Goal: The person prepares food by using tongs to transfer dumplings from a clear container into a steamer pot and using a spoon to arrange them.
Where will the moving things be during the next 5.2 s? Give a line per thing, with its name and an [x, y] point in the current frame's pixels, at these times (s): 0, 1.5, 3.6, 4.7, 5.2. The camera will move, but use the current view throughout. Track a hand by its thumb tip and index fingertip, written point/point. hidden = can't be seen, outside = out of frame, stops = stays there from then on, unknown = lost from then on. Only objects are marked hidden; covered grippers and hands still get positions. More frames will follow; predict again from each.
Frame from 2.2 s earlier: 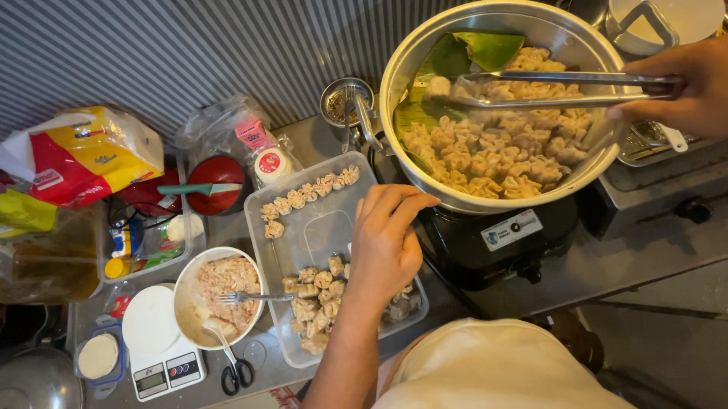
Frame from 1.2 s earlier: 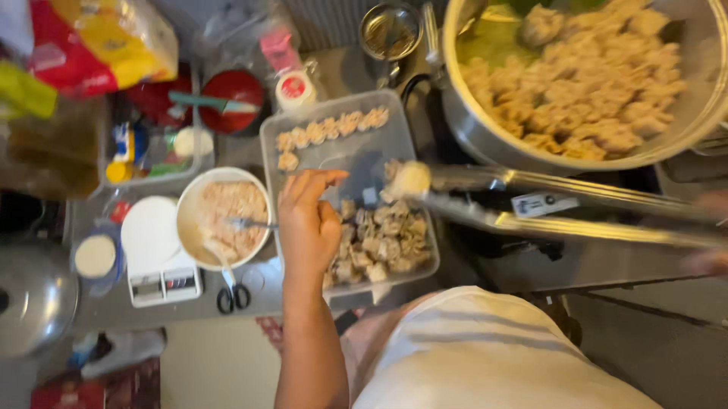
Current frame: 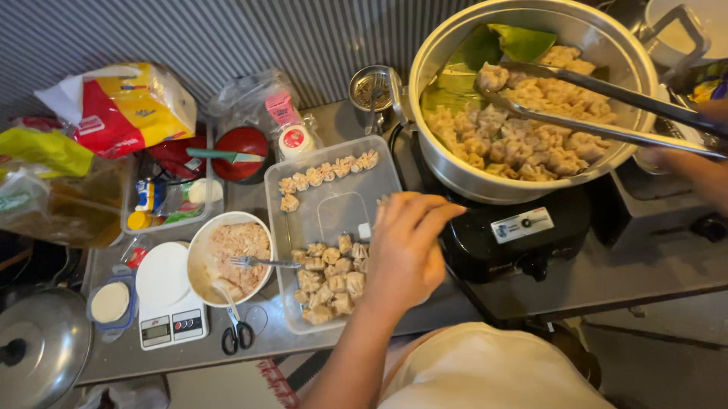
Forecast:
metal tongs: [603, 105] [372, 286] [448, 77] [407, 100] [410, 100]
white plastic rice spoon: hidden hidden [595, 116] [512, 101] [511, 123]
steamed dumpling: [493, 77] [301, 293] hidden hidden hidden
clump of steamed dumplings: [469, 132] [469, 132] [469, 132] [514, 139] [522, 142]
left hand: [426, 239]/[460, 208] [279, 316]/[288, 281] [410, 93]/[415, 99] [440, 76]/[447, 90] [441, 73]/[446, 87]
right hand: [639, 153]/[681, 107] [423, 302]/[418, 268] [687, 97]/[683, 99] [544, 64]/[534, 94] [540, 89]/[524, 121]

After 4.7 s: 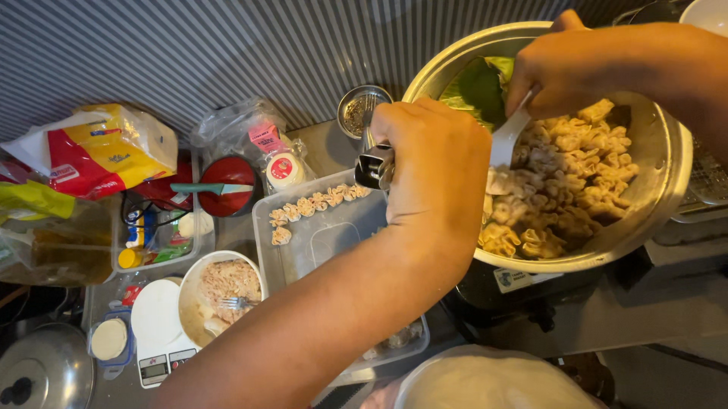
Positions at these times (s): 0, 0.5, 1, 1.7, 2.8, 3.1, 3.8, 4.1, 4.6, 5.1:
metal tongs: [378, 167] [380, 169] [392, 170] [401, 162] [305, 137] [376, 139] [285, 375] [282, 372] [284, 357] [269, 344]
white plastic rice spoon: [507, 136] [506, 162] [511, 152] [516, 162] [589, 113] [622, 109] [426, 312] [392, 311] [424, 298] [538, 263]
clump of steamed dumplings: [506, 193] [516, 196] [520, 193] [526, 191] [535, 149] [557, 121] [393, 303] [380, 312] [387, 315] [387, 315]
left hand: [414, 141]/[423, 152] [414, 140]/[421, 153] [423, 142]/[423, 151] [423, 142]/[427, 151] [387, 125]/[395, 126] [302, 169]/[328, 170] outside/[263, 379] [272, 408]/[265, 382] [270, 391]/[267, 363] [225, 386]/[217, 335]
right hand: [542, 102]/[532, 133] [537, 131]/[521, 163] [527, 135]/[539, 146] [511, 157]/[540, 151] [594, 116]/[580, 125] [644, 107]/[626, 93] [446, 314]/[435, 306] [415, 327]/[415, 325] [464, 325]/[454, 310] [622, 321]/[608, 296]

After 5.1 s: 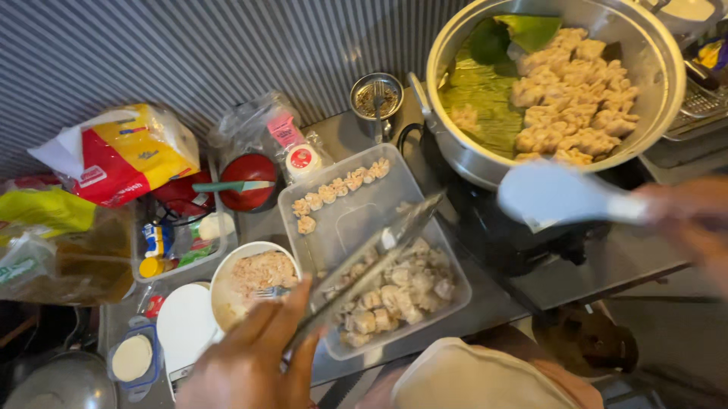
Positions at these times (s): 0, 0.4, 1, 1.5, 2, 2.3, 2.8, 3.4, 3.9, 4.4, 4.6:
metal tongs: [355, 275] [473, 76] [384, 127] [465, 59] [348, 256] [361, 315] [370, 308] [487, 91] [411, 89] [413, 80] [417, 69]
white plastic rice spoon: [569, 198] [537, 91] [508, 96] [520, 80] [516, 235] [484, 251] [486, 252] [635, 59] [635, 20] [620, 33] [625, 35]
small dumpling piece: [464, 118] [464, 118] [480, 113] [492, 94] [479, 244] [453, 256] hidden hidden hidden hidden hidden
green banana leaf: [483, 80] [483, 80] [483, 80] [483, 80] [483, 80] [483, 80] [483, 80] [483, 80] [483, 80] [519, 39] [524, 27]
left hand: [319, 320]/[305, 271] [440, 104]/[439, 107] [447, 96]/[452, 96] [405, 107]/[424, 111] [335, 337]/[302, 286] [356, 358]/[343, 328] [365, 343]/[356, 316] [445, 117]/[446, 124] [467, 75]/[481, 73] [465, 56]/[476, 54] [464, 58]/[478, 55]
right hand: [657, 229]/[640, 210] [611, 70]/[571, 73] [565, 68]/[530, 72] [595, 51]/[565, 68] [593, 211]/[561, 206] [535, 250]/[510, 247] [540, 282]/[521, 263] [685, 71]/[702, 61] [686, 19]/[687, 25] [656, 48]/[673, 33] [660, 46]/[678, 33]

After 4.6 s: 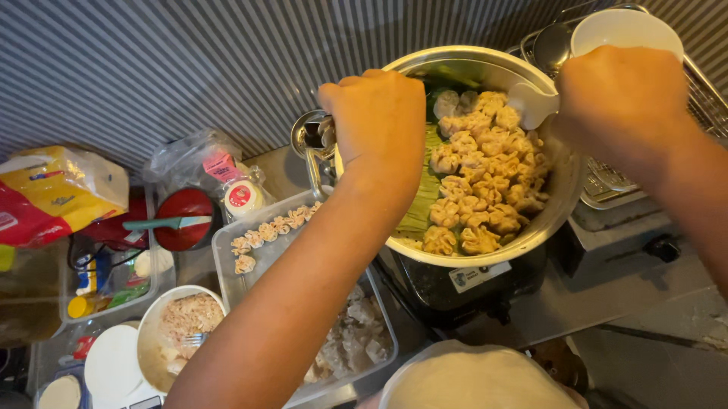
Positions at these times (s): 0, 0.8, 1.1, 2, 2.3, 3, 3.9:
metal tongs: [320, 133] [308, 176] [301, 176] [295, 180] [298, 183] stops
white plastic rice spoon: [535, 105] [535, 100] [536, 104] [532, 111] [530, 115] [524, 113] [510, 107]
green banana leaf: [441, 85] [423, 104] stops
left hand: [368, 123]/[383, 120] [364, 175]/[385, 170] [362, 174]/[386, 170] [361, 173]/[383, 169] [358, 175]/[381, 169] [364, 166]/[382, 165] [361, 159]/[377, 159]
right hand: [565, 122]/[584, 108] [583, 111]/[583, 112] [582, 111]/[582, 107] [573, 115]/[562, 113] [588, 112]/[562, 116] [573, 110]/[569, 113] [559, 114]/[545, 127]

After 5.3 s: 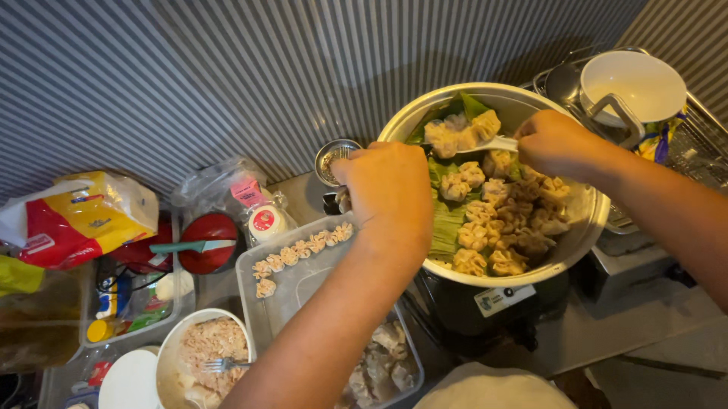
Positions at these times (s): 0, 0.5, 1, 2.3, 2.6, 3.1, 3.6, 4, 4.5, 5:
metal tongs: [339, 201] [331, 201] [347, 209] [352, 214] [346, 223] [342, 188] [352, 177] [339, 177] [415, 152] [303, 310]
white plastic rice spoon: [496, 144] [501, 134] [497, 140] [484, 145] [501, 138] [505, 143] [492, 137] [497, 141] [496, 156] [553, 202]
clump of steamed dumplings: [462, 132] [458, 127] [455, 132] [453, 136] [461, 124] [458, 133] [459, 123] [456, 130] [448, 139] [505, 162]
left hand: [387, 183]/[397, 180] [378, 186]/[388, 181] [390, 174]/[393, 176] [393, 176]/[392, 179] [391, 186]/[397, 194] [394, 158]/[407, 166] [400, 147]/[417, 152] [393, 148]/[405, 151] [370, 183]/[370, 182] [261, 401]/[248, 342]
right hand: [534, 151]/[518, 163] [535, 138]/[521, 147] [523, 152]/[521, 157] [504, 159]/[505, 162] [532, 150]/[523, 155] [555, 155]/[535, 162] [515, 154]/[508, 153] [546, 155]/[528, 165] [533, 168]/[527, 177] [610, 226]/[585, 220]

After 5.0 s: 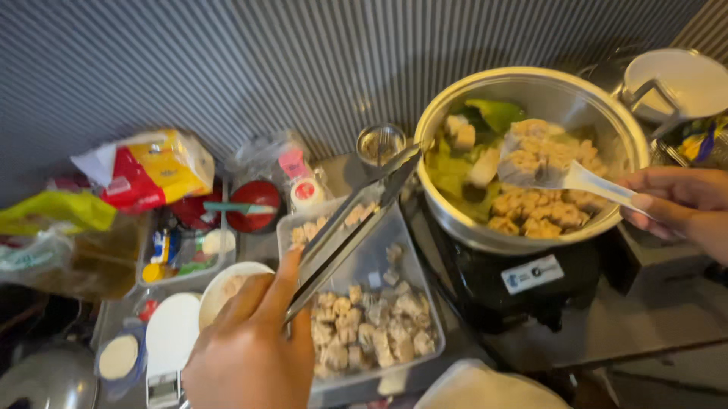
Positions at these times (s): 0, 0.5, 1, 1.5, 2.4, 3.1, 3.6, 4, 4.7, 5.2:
metal tongs: [341, 233] [300, 350] [278, 353] [288, 315] [394, 166] [394, 150] [371, 186] [375, 186] [357, 203] [418, 159]
white plastic rice spoon: [574, 178] [446, 323] [372, 330] [423, 285] [570, 130] [538, 130] [512, 126] [473, 135] [517, 118] [540, 143]
clump of steamed dumplings: [532, 153] [426, 315] [366, 339] [378, 343] [378, 343] [378, 343] hidden hidden hidden hidden
left hand: [300, 304]/[295, 248] [283, 393]/[273, 352] [262, 396]/[259, 357] [257, 367]/[248, 324] [445, 166]/[459, 161] [439, 156]/[454, 154] [429, 160]/[449, 167] [429, 148]/[442, 164] [427, 169]/[437, 174] [460, 162]/[481, 169]
right hand: [628, 201]/[604, 197] [478, 327]/[469, 331] [408, 354]/[402, 341] [478, 316]/[475, 304] [633, 149]/[626, 146] [596, 124]/[574, 129] [567, 101]/[560, 115] [536, 110]/[501, 113] [586, 101]/[544, 97] [583, 97]/[556, 122]

